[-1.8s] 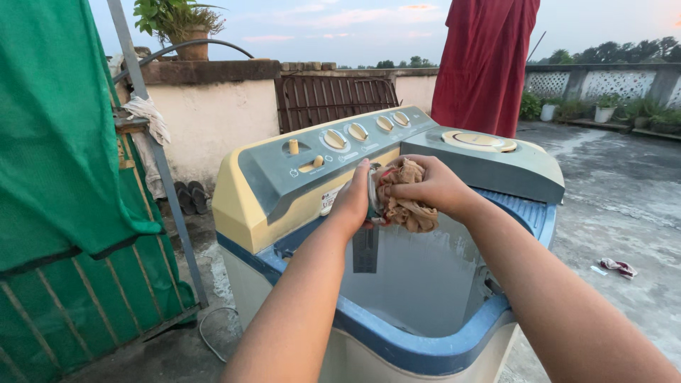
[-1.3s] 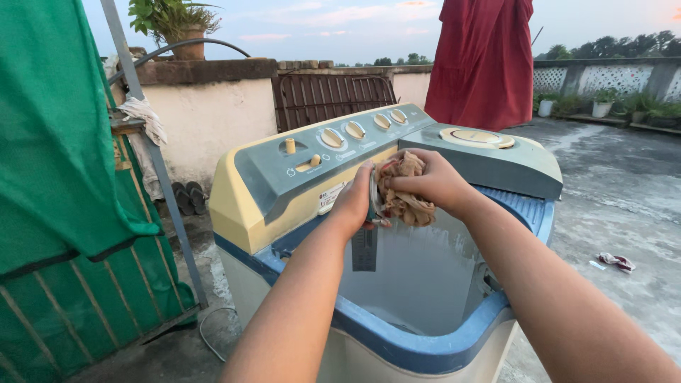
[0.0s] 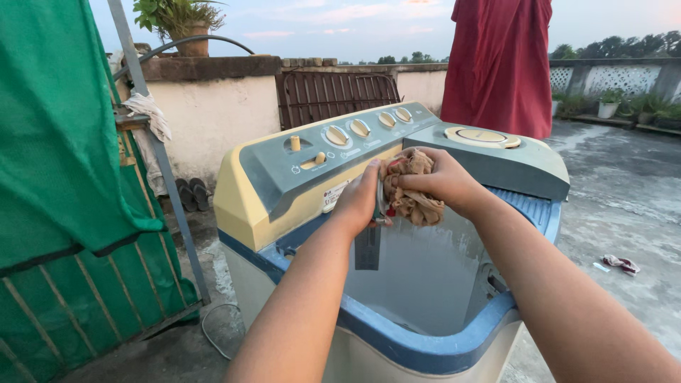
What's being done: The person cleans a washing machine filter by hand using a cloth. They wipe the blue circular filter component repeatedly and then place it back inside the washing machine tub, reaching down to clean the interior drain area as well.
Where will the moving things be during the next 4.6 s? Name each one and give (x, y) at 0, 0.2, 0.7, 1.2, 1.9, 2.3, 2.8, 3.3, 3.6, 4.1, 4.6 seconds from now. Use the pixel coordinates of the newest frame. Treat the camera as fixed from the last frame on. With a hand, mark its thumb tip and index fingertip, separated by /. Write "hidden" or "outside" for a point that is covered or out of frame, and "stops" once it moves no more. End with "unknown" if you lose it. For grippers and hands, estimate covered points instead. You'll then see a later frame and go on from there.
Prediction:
round blue and white filter: (380, 196) (380, 187) (381, 192) (376, 191) (361, 178) (343, 171) (344, 169) (351, 169) stops
beige cloth with red patches: (412, 188) (413, 194) (411, 192) (406, 192) (393, 189) (381, 173) (380, 174) (388, 179) stops
left hand: (372, 158)/(384, 171) (368, 153)/(382, 167) (372, 156)/(389, 177) (370, 149)/(381, 173) (389, 181)/(366, 159) (369, 166)/(359, 159) (368, 167)/(351, 162) (378, 173)/(363, 168) (379, 174)/(370, 168) (380, 175)/(365, 168) (381, 177)/(365, 167)
right hand: (400, 182)/(395, 168) (398, 191)/(398, 175) (398, 185)/(396, 176) (393, 172)/(390, 171) (446, 119)/(392, 149) (432, 147)/(416, 147) (432, 171)/(416, 152) (420, 169)/(401, 161) (415, 162)/(395, 167) stops

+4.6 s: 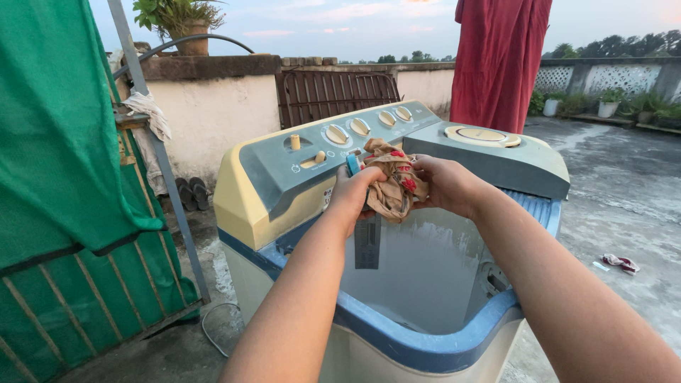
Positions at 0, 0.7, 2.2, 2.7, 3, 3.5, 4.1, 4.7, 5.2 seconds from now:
round blue and white filter: (355, 168) (368, 178) (368, 196) (379, 196) (373, 192) (372, 190) (376, 186) stops
beige cloth with red patches: (392, 181) (399, 185) (402, 194) (415, 167) (400, 190) (405, 185) (414, 180) (419, 169) (419, 169)
left hand: (382, 174)/(366, 165) (396, 180)/(376, 170) (352, 144)/(373, 165) (365, 148)/(388, 185) (362, 149)/(371, 161) (356, 145)/(390, 176) (346, 142)/(394, 170) (335, 144)/(385, 170) (334, 145)/(377, 170)
right hand: (415, 160)/(397, 170) (397, 173)/(394, 162) (394, 187)/(385, 159) (410, 156)/(416, 137) (390, 187)/(392, 156) (403, 171)/(390, 151) (411, 163)/(412, 152) (422, 152)/(424, 141) (421, 153)/(426, 143)

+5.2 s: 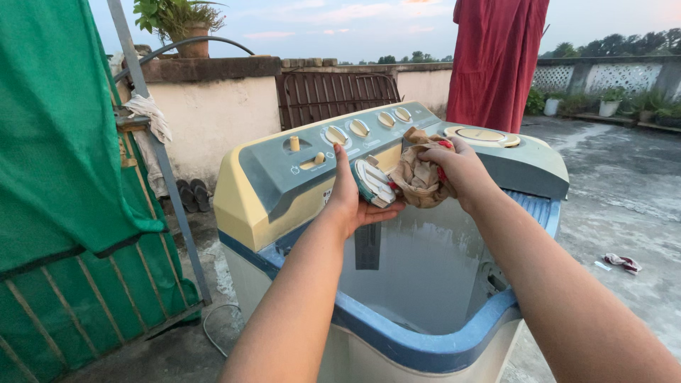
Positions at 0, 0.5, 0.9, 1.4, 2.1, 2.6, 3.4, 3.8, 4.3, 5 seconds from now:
beige cloth with red patches: (421, 169) (421, 171) (420, 174) (420, 176) (418, 177) (410, 184) (409, 186) (408, 191) (408, 194) (412, 199)
left hand: (336, 145)/(379, 170) (334, 144)/(387, 175) (337, 145)/(385, 174) (344, 145)/(388, 176) (350, 146)/(391, 178) (351, 145)/(386, 178) (354, 148)/(382, 179) (354, 148)/(374, 173) (363, 146)/(390, 180) (362, 143)/(399, 174)
right hand: (423, 152)/(428, 143) (423, 155)/(425, 146) (422, 156)/(427, 146) (418, 157)/(422, 148) (414, 160)/(419, 149) (405, 171)/(403, 152) (402, 175)/(401, 155) (394, 183)/(398, 156) (394, 182)/(396, 163) (398, 185)/(397, 166)

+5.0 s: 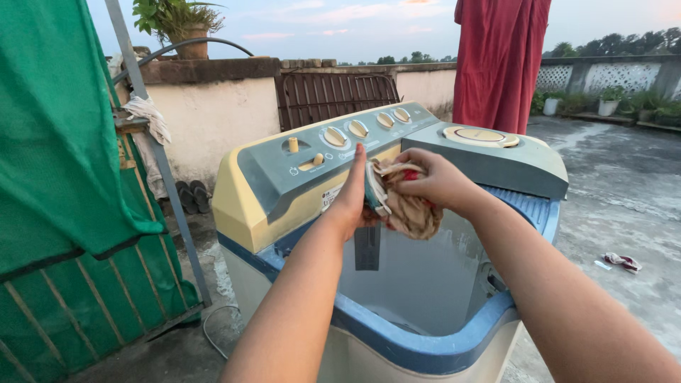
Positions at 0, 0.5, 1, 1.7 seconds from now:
round blue and white filter: (376, 189) (378, 194) (367, 178) (365, 189)
beige cloth with red patches: (409, 200) (407, 192) (415, 182) (387, 207)
left hand: (358, 144)/(395, 175) (375, 145)/(400, 184) (373, 162)/(349, 168) (370, 193)/(392, 188)
right hand: (395, 186)/(393, 167) (394, 172)/(396, 151) (401, 176)/(405, 154) (374, 222)/(398, 174)

